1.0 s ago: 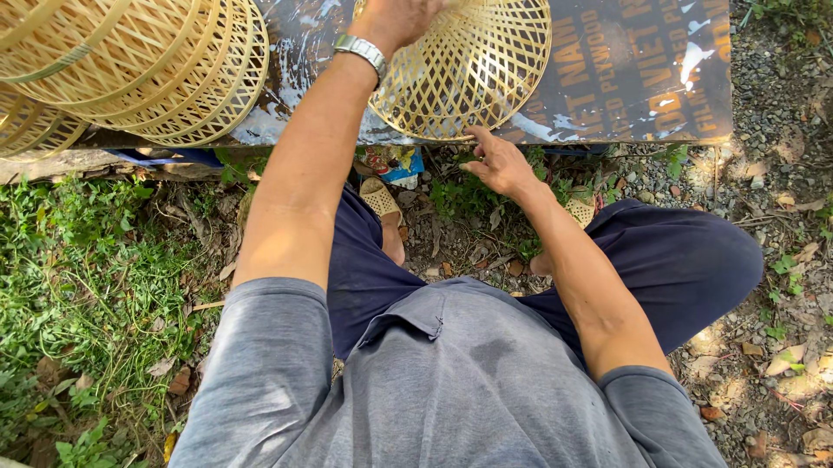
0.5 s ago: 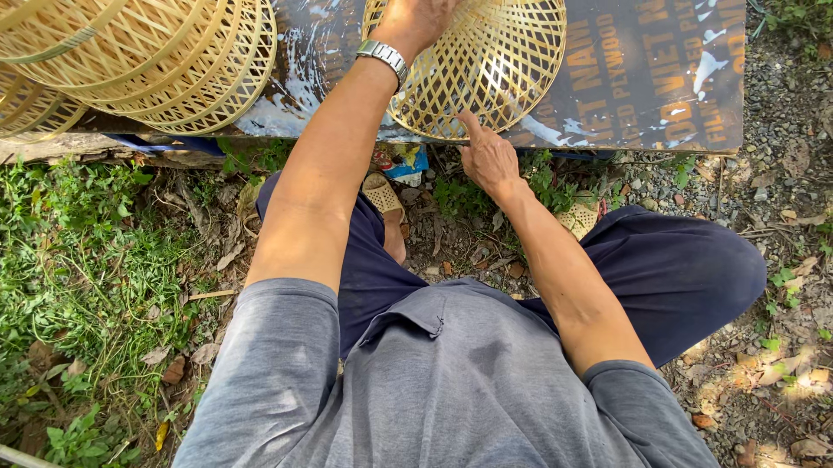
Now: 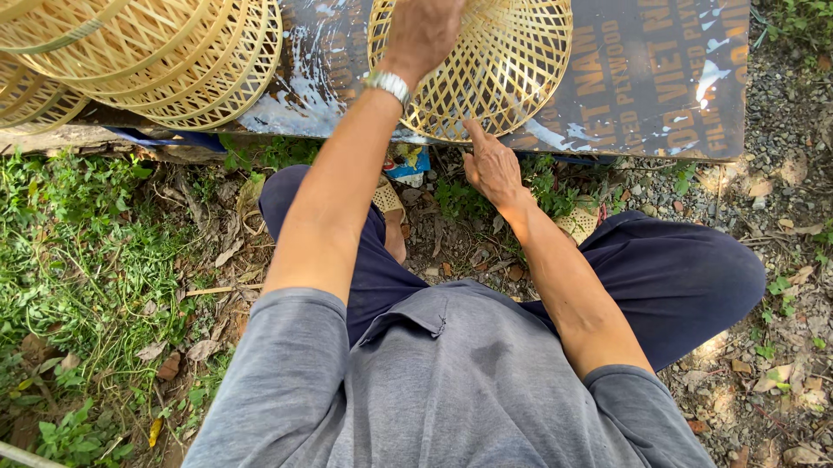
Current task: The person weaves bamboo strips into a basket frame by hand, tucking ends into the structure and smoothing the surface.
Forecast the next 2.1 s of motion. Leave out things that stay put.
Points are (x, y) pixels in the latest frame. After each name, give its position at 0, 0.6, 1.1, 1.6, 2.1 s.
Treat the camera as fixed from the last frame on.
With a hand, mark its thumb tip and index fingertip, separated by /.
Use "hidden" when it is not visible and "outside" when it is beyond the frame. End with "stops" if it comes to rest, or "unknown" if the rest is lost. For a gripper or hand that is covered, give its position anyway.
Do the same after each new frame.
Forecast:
left hand: (449, 9)/outside (435, 117)/(395, 98) (430, 115)/(392, 103) (429, 114)/(392, 106) (414, 100)/(370, 87)
right hand: (472, 155)/(468, 121) (453, 161)/(458, 118) (453, 162)/(457, 120) (458, 162)/(456, 120) (463, 163)/(457, 120)

